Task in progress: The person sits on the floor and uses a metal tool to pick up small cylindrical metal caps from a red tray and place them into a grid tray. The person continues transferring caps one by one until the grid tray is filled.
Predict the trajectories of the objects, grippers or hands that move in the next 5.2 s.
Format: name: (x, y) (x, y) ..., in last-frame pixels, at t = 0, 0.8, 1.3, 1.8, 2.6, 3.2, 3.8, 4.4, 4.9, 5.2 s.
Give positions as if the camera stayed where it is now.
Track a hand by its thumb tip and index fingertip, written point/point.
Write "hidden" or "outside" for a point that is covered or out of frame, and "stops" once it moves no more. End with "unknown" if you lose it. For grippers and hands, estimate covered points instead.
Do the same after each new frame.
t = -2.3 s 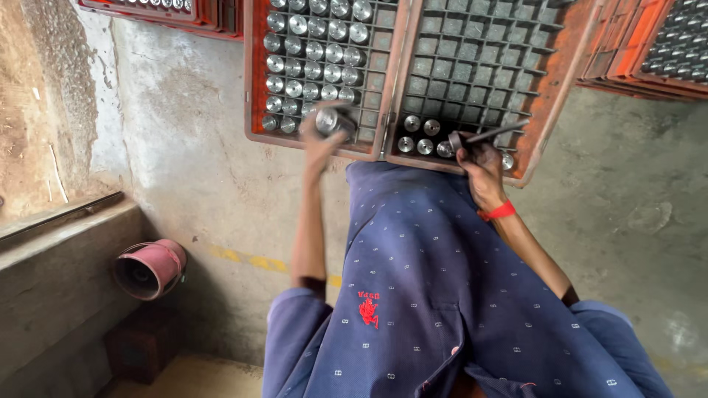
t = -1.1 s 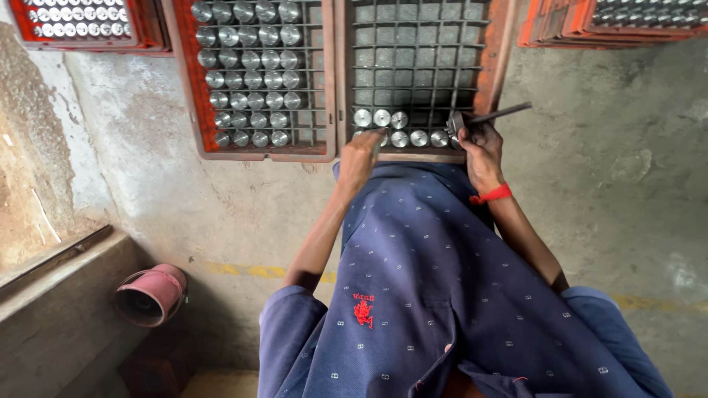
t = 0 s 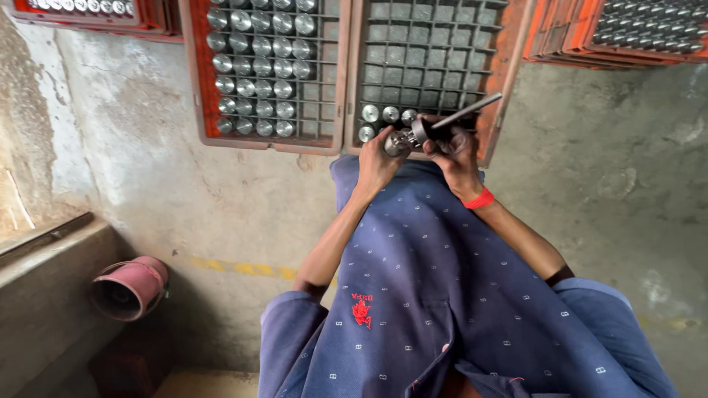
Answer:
metal gauge tool with rod handle: (438, 124) (489, 120) (471, 127) (447, 126) (450, 128) (495, 110) (475, 127) (446, 127) (433, 121) (446, 126)
steel cylindrical cap: (398, 143) (421, 120) (420, 112) stops
steel cylindrical cap: (301, 69) (301, 69) (300, 65) (289, 91) (424, 146) (430, 132) (437, 111) stops
steel cylindrical cap: (303, 49) (303, 49) (303, 49) (303, 49) (303, 49) (303, 49) (300, 63) (284, 73) (402, 137) (420, 144)
left hand: (407, 147)/(395, 127) (399, 144)/(421, 120) (313, 70)/(290, 47) (298, 106)/(297, 84) (428, 162)/(423, 142) (429, 146)/(428, 115) (316, 65)/(306, 49) (306, 69)/(282, 57) (406, 143)/(402, 127) (426, 155)/(416, 127)
right hand: (423, 146)/(424, 122) (469, 130)/(476, 111) (450, 135)/(458, 116) (427, 141)/(431, 120) (434, 147)/(434, 120) (473, 118)/(479, 99) (454, 138)/(464, 119) (427, 138)/(431, 118) (416, 139)/(420, 116) (429, 143)/(431, 119)

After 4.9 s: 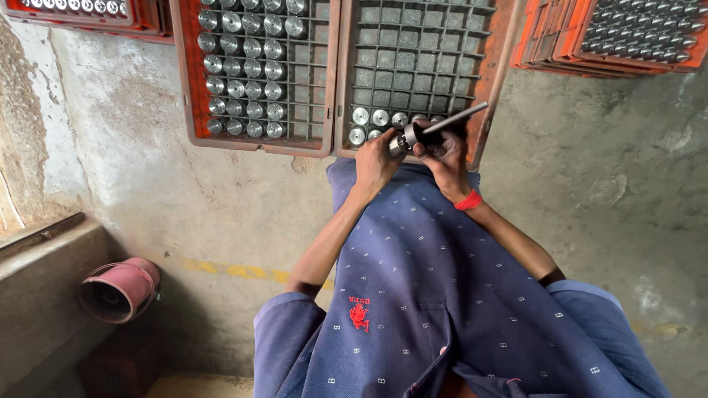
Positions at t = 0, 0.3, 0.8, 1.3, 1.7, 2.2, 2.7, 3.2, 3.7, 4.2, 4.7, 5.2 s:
metal gauge tool with rod handle: (431, 128) (444, 133) (504, 128) (512, 94) (525, 29) (537, 63) (428, 127) (423, 118) (421, 131) (459, 101) (448, 127) (441, 133)
steel cylindrical cap: (399, 144) (417, 151) (454, 118) stops
steel cylindrical cap: (294, 27) (294, 27) (294, 27) (294, 27) (294, 27) (294, 27) (289, 17) (343, 103) (395, 145) (357, 97) stops
steel cylindrical cap: (297, 4) (297, 4) (297, 4) (297, 4) (297, 4) (297, 4) (297, 4) (297, 4) (297, 4) (297, 4) (284, 20) (273, 22)
left hand: (404, 150)/(400, 134) (424, 163)/(414, 134) (423, 140)/(431, 126) (169, 80)/(157, 78) (163, 83)/(178, 80) (231, 66)/(218, 53) (316, 16)/outside (366, 99)/(353, 99) (403, 155)/(398, 132) (362, 112)/(359, 82) (298, 12)/outside (288, 28)/(277, 11)
right hand: (414, 146)/(418, 123) (427, 150)/(429, 126) (490, 126)/(500, 113) (525, 55)/(507, 76) (493, 8)/outside (591, 17)/(541, 26) (403, 133)/(407, 112) (403, 138)/(404, 106) (403, 155)/(406, 121) (439, 110)/(445, 90) (427, 132)/(436, 113) (418, 140)/(426, 120)

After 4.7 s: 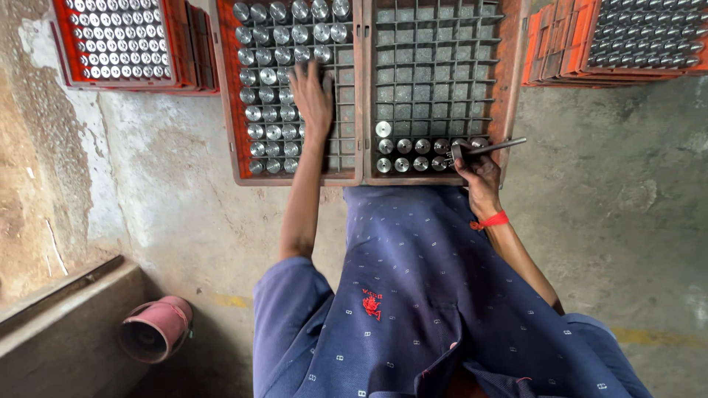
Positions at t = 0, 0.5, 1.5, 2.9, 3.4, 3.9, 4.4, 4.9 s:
metal gauge tool with rod handle: (473, 151) (467, 157) (472, 127) (458, 140) (445, 146) (493, 129) (484, 150) (469, 150)
steel cylindrical cap: (322, 74) (317, 78) (409, 151) (404, 127) stops
steel cylindrical cap: (322, 54) (322, 54) hidden (372, 108) (425, 159) (417, 130) (423, 126) (423, 126)
steel cylindrical cap: (341, 31) (341, 31) (341, 31) (341, 31) (341, 31) (341, 31) (341, 31) (339, 83)
left hand: (330, 64)/(314, 45) (325, 79)/(314, 66) (416, 163)/(405, 134) (397, 109)/(391, 104) (433, 167)/(426, 152) (405, 147)/(427, 121) (354, 29)/outside (363, 81)/(351, 77)
right hand: (453, 158)/(460, 139) (445, 165)/(451, 146) (453, 142)/(452, 120) (440, 154)/(442, 134) (430, 165)/(431, 140) (473, 135)/(479, 116) (462, 156)/(468, 141) (451, 164)/(454, 149)

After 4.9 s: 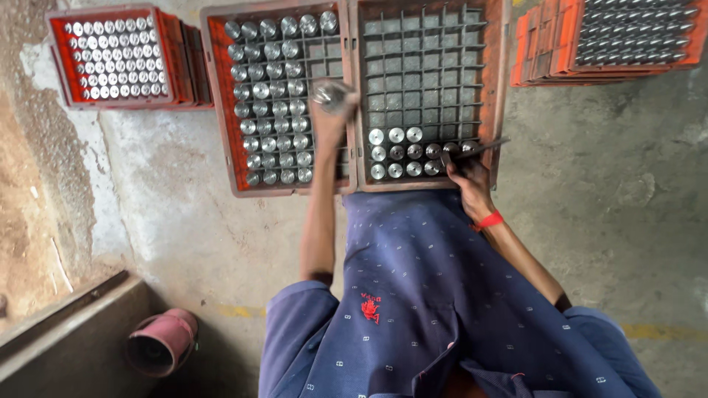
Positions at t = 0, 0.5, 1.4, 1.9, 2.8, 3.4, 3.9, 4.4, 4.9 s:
metal gauge tool with rod handle: (462, 155) (441, 151) (494, 147) (483, 164) (441, 157) (503, 132) (494, 157) (484, 166) (452, 141)
steel cylindrical cap: (329, 96) (417, 169) (433, 133) stops
steel cylindrical cap: (329, 21) (329, 21) (329, 21) (333, 18) (420, 173) (447, 136) (452, 132) stops
steel cylindrical cap: (309, 24) (309, 24) (309, 24) (309, 24) (309, 24) (309, 24) (309, 24) (306, 25) (388, 143)
left hand: (353, 92)/(342, 88) (427, 180)/(421, 161) (350, 78)/(353, 65) (346, 13)/outside (430, 180)/(422, 164) (434, 149)/(456, 123) (317, 35)/(296, 13) (320, 19)/outside (407, 139)/(396, 137)
right hand: (445, 169)/(447, 154) (427, 173)/(426, 148) (473, 155)/(479, 138) (465, 165)/(470, 151) (434, 177)/(427, 151) (484, 142)/(488, 119) (475, 164)/(480, 149) (467, 170)/(472, 151) (434, 157)/(436, 136)

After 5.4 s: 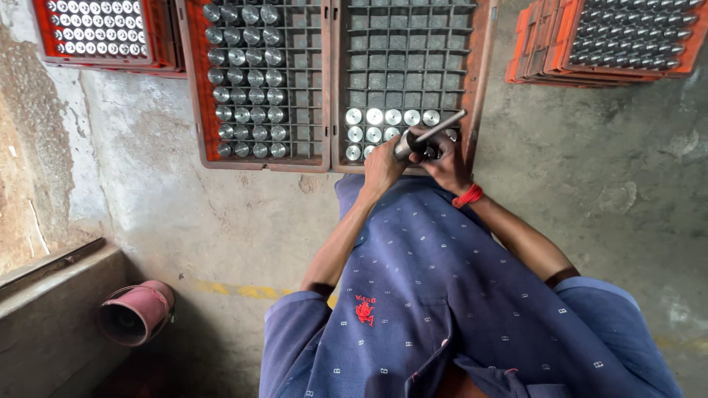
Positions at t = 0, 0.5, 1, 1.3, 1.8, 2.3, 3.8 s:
metal gauge tool with rod handle: (425, 135) (499, 117) (465, 134) (451, 135) (437, 120) (451, 145) (459, 138)
steel cylindrical cap: (404, 147) (451, 121) stops
steel cylindrical cap: (278, 150) (278, 150) (282, 148) (270, 142) (393, 147) (432, 169) (356, 99)
left hand: (408, 155)/(400, 137) (431, 139)/(453, 119) (296, 136)/(274, 125) (290, 140)/(268, 134) (407, 152)/(398, 140) (439, 183)/(431, 168) (302, 157)/(282, 142)
right hand: (409, 156)/(413, 129) (480, 120)/(490, 102) (447, 147)/(453, 123) (435, 148)/(438, 128) (423, 140)/(424, 118) (444, 169)/(436, 145) (452, 127)/(447, 124)

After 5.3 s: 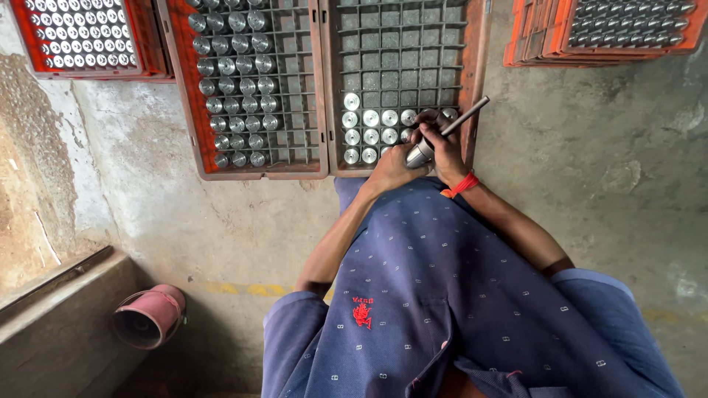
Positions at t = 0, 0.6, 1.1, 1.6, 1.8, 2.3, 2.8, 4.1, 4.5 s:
metal gauge tool with rod handle: (441, 134) (481, 129) (450, 141) (442, 130) (450, 125) (450, 133) (485, 119) (439, 121) (439, 128)
steel cylindrical cap: (417, 157) (368, 98) stops
steel cylindrical cap: (270, 122) (270, 122) (277, 121) (350, 122) (408, 145) (426, 152) (386, 98) stops
steel cylindrical cap: (269, 104) (269, 104) (269, 104) (269, 104) (269, 104) (269, 104) (269, 104) (376, 129) (417, 147)
left hand: (429, 171)/(419, 151) (366, 113)/(374, 95) (293, 117)/(268, 107) (367, 118)/(366, 113) (416, 154)/(410, 130) (430, 170)/(422, 148) (386, 112)/(393, 85) (391, 129)/(383, 115) (427, 162)/(417, 142)
right hand: (420, 123)/(416, 119) (469, 108)/(464, 105) (439, 126)/(430, 138) (421, 121)/(418, 119) (428, 113)/(428, 107) (429, 119)/(426, 115) (470, 99)/(469, 92) (420, 109)/(419, 103) (419, 116)/(417, 111)

